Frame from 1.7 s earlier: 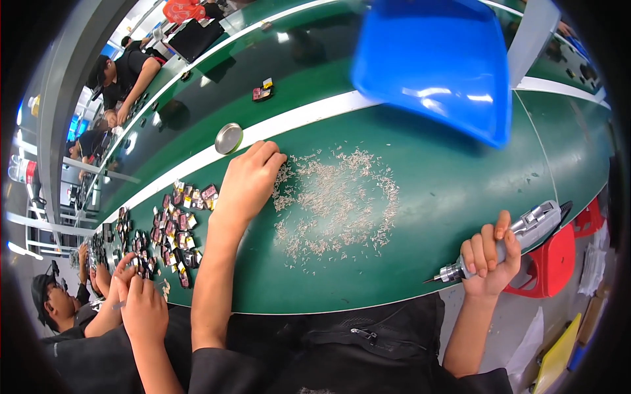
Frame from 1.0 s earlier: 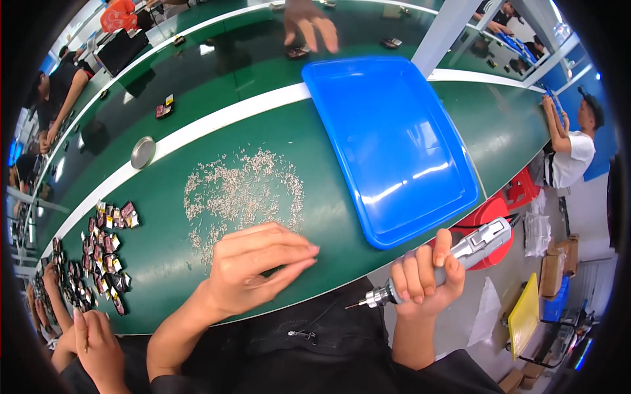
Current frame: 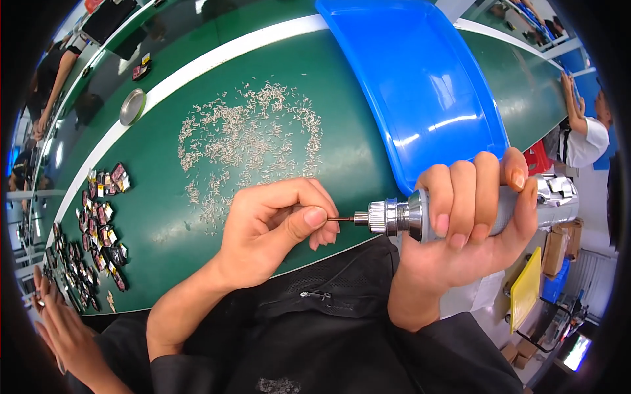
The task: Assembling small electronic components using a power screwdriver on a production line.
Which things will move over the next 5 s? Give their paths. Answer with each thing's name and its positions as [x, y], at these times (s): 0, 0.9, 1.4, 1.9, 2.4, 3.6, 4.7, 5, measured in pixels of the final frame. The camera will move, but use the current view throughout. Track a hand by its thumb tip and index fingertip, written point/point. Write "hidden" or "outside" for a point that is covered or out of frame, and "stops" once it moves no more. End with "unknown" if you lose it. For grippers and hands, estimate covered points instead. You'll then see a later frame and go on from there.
silver power screwdriver: [478, 211] [534, 259] [531, 251] [441, 193] [468, 150] [439, 225] [477, 210] [478, 195]
blue plastic tray: [419, 89] [454, 93] [452, 84] [473, 104] stops
black and red electronic module: [142, 67] [142, 67] [142, 67] [119, 89] [153, 54] [384, 197] [379, 213] [381, 215]
left hand: [324, 210]/[330, 228] [426, 163]/[428, 154] [514, 146]/[507, 130] [127, 90]/[115, 90] [163, 57]/[162, 47] [362, 217]/[379, 189] [354, 226]/[369, 200] [354, 223]/[372, 200]
right hand: [539, 183]/[521, 181] [543, 252]/[533, 253] [555, 245]/[550, 243] [431, 168]/[422, 179] [501, 125]/[493, 128] [422, 222]/[414, 228] [495, 203]/[474, 207] [536, 164]/[510, 171]

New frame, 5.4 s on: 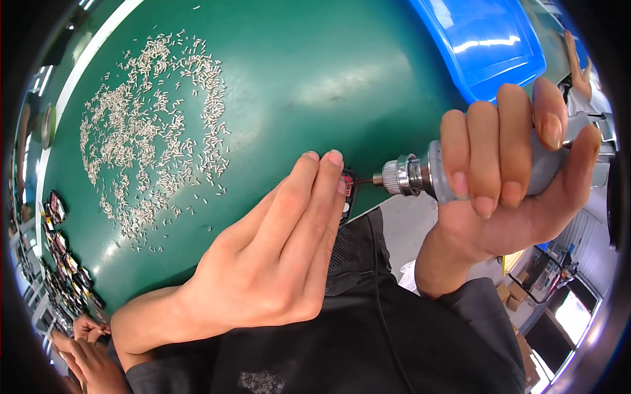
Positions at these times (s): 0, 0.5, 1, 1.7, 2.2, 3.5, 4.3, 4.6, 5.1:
silver power screwdriver: [488, 165] [504, 184] [551, 178] [457, 144] [454, 149] [460, 161] [516, 248] [518, 239] [525, 200]
black and red electronic module: [346, 192] [347, 194] [166, 204] [76, 210] [66, 216] stops
tiny silver screw: hidden hidden hidden hidden hidden [76, 128] [314, 292] [318, 283] [345, 232]
left hand: [301, 212]/[323, 181] [299, 221]/[322, 184] [307, 229]/[322, 196] [66, 223]/[57, 218] [85, 139]/[83, 127] [73, 137]/[74, 127] [297, 303]/[310, 277] [302, 291]/[317, 267] [307, 251]/[333, 236]

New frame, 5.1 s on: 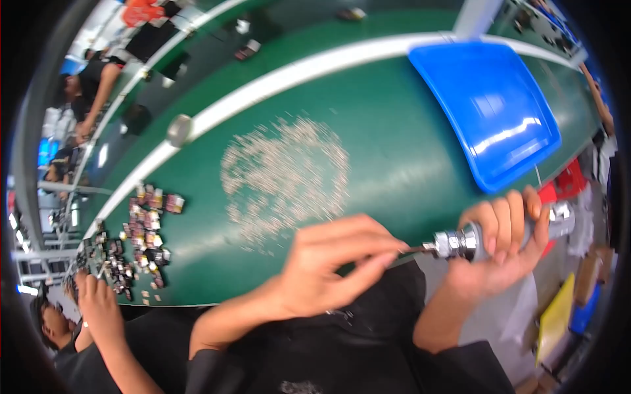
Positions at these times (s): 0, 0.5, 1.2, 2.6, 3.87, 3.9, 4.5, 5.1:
silver power screwdriver: [503, 232] [492, 216] [481, 241] [503, 240] [488, 217] [497, 214] [475, 213] [474, 215]
black and red electronic module: [247, 49] [247, 49] [340, 135] [409, 242] hidden hidden [161, 175] [161, 175]
tiny silver screw: [404, 250] [395, 232] [392, 270] hidden hidden hidden hidden hidden
left hand: [385, 254]/[400, 245] [257, 75]/[247, 64] [325, 144]/[353, 117] [380, 254]/[392, 231] [371, 261]/[375, 244] [370, 259]/[374, 241] [202, 176]/[201, 159] [224, 172]/[222, 170]
right hand: [548, 208]/[538, 212] [514, 194]/[506, 199] [494, 231]/[482, 237] [552, 226]/[528, 233] [526, 225]/[512, 216] [540, 222]/[526, 213] [495, 196]/[481, 209] [496, 196]/[481, 210]

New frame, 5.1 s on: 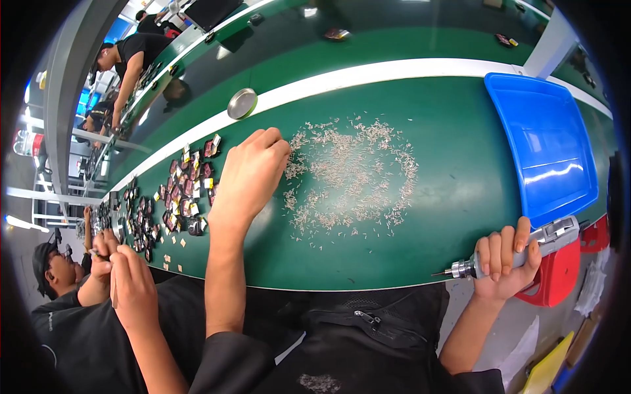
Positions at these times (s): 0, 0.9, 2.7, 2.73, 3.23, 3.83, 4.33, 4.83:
silver power screwdriver: [515, 251] [528, 275] [513, 254] [514, 257] [502, 287] [491, 289] [506, 288] [523, 259]
black and red electronic module: [255, 19] [255, 19] [290, 51] [294, 53] [461, 246] [463, 253] [454, 259] [456, 260]
left hand: [284, 156]/[283, 153] [418, 240]/[423, 244] [293, 57]/[291, 51] [294, 57]/[293, 53] [417, 251]/[458, 229] [433, 259]/[445, 244] [420, 265]/[443, 249] [419, 267]/[445, 248]
right hand: [538, 238]/[522, 248] [574, 261]/[560, 264] [530, 239]/[517, 246] [531, 241]/[518, 248] [508, 284]/[495, 289] [482, 281]/[465, 288] [516, 277]/[498, 285] [576, 245]/[548, 243]

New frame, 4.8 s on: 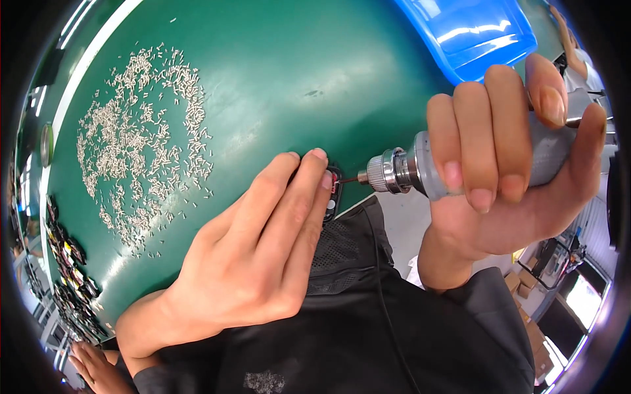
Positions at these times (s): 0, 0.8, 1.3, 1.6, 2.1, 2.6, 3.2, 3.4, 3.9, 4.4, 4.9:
silver power screwdriver: [483, 158] [492, 177] [455, 120] [430, 122] [429, 121] [426, 124] [509, 234] [510, 234] [473, 228] [483, 201] [447, 135]
black and red electronic module: [332, 190] [318, 190] [68, 178] [61, 194] [54, 219] stops
left hand: [289, 215]/[308, 174] [287, 219]/[304, 178] [71, 194]/[69, 187] [76, 178]/[71, 159] [84, 190]/[80, 186] [67, 162]/[68, 165] [199, 272]/[221, 260] [206, 258]/[243, 257] [207, 261]/[237, 261] [244, 228]/[255, 226] [90, 21]/[93, 27]
right hand: [596, 122]/[552, 122] [591, 201]/[491, 188] [490, 87]/[459, 109] [454, 79]/[436, 108] [465, 80]/[446, 107] [461, 79]/[442, 105] [608, 191]/[592, 220] unknown

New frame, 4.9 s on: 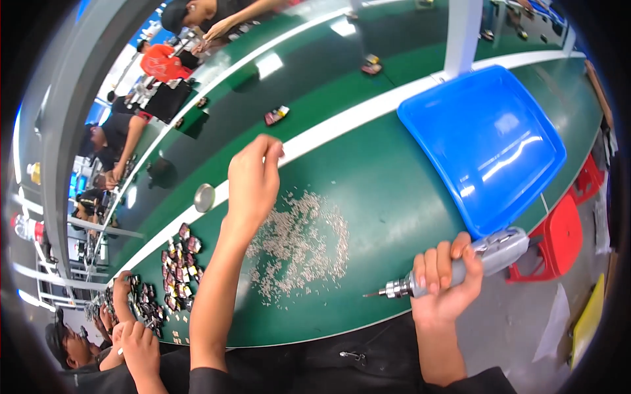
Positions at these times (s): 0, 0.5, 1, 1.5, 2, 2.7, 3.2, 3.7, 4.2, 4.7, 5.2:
silver power screwdriver: [458, 268] [457, 264] [464, 300] [443, 312] [446, 303] [464, 265] [444, 275] [482, 271] [456, 267] stops
black and red electronic module: [276, 115] [268, 116] [398, 263] [401, 282] [401, 289] [400, 288] [397, 291] hidden hidden hidden hidden
left hand: [278, 146]/[277, 150] [270, 125]/[268, 108] [377, 276]/[394, 249] [380, 287]/[395, 269] [378, 302]/[390, 282] [381, 297]/[389, 284] [380, 301]/[387, 284] [333, 297]/[343, 275] [236, 245]/[236, 238] [239, 241]/[238, 237] [251, 245]/[246, 241]
right hand: [475, 242]/[460, 255] [464, 253]/[451, 264] [475, 293]/[457, 304] [437, 304]/[424, 314] [438, 299]/[427, 303] [514, 228]/[481, 248] [476, 273]/[459, 276] [518, 258]/[507, 251] [471, 248]/[463, 256] stops

